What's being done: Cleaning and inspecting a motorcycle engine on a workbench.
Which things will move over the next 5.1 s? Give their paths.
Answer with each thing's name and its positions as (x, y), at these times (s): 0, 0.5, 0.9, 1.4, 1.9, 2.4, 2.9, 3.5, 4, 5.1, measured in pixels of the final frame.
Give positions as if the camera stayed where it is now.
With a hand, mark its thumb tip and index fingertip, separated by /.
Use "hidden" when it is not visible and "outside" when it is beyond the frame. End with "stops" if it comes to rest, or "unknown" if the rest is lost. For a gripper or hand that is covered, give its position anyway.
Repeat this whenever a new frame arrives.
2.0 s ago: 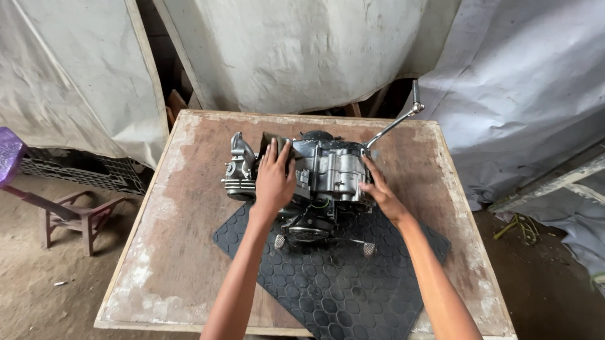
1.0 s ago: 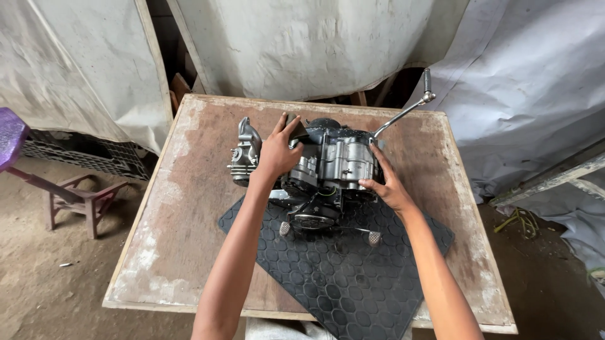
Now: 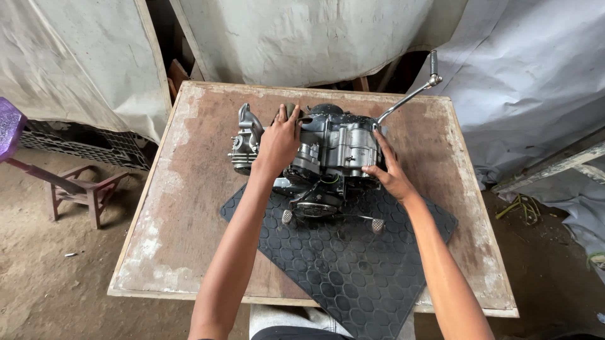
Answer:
olive-brown cleaning cloth: (290, 114) (284, 133) (289, 109) (291, 123) (293, 110) (284, 116) (279, 118) (291, 117) (290, 120) (289, 112)
left hand: (299, 124)/(298, 106) (304, 155)/(302, 134) (304, 128)/(305, 114) (315, 149)/(304, 136) (300, 123)/(304, 104) (311, 135)/(301, 118) (298, 128)/(278, 110) (311, 136)/(276, 111) (313, 150)/(294, 120) (309, 141)/(278, 115)

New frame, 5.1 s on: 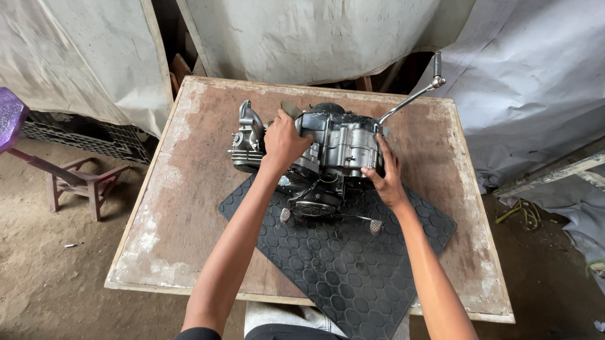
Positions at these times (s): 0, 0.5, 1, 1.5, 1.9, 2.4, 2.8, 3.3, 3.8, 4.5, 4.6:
olive-brown cleaning cloth: (290, 110) (310, 142) (305, 127) (318, 146) (323, 128) (322, 162) (383, 156) (370, 159) (362, 157) (358, 133) (358, 136)
left hand: (309, 140)/(279, 113) (318, 160)/(315, 153) (323, 159)/(313, 139) (340, 186)/(323, 162) (351, 180)/(328, 137) (333, 182)/(334, 173) (360, 151)/(364, 140) (345, 150)/(340, 139) (326, 148)/(313, 139) (310, 115)/(309, 93) (312, 113)/(309, 94)
right hand: (360, 168)/(377, 134) (360, 168)/(375, 134) (359, 169)/(375, 135) (358, 169)/(375, 135) (360, 168)/(377, 134) (360, 168)/(376, 135) (366, 176)/(373, 152) (365, 172)/(379, 142) (382, 170)/(391, 141) (347, 148)/(352, 123) (347, 148)/(352, 123)

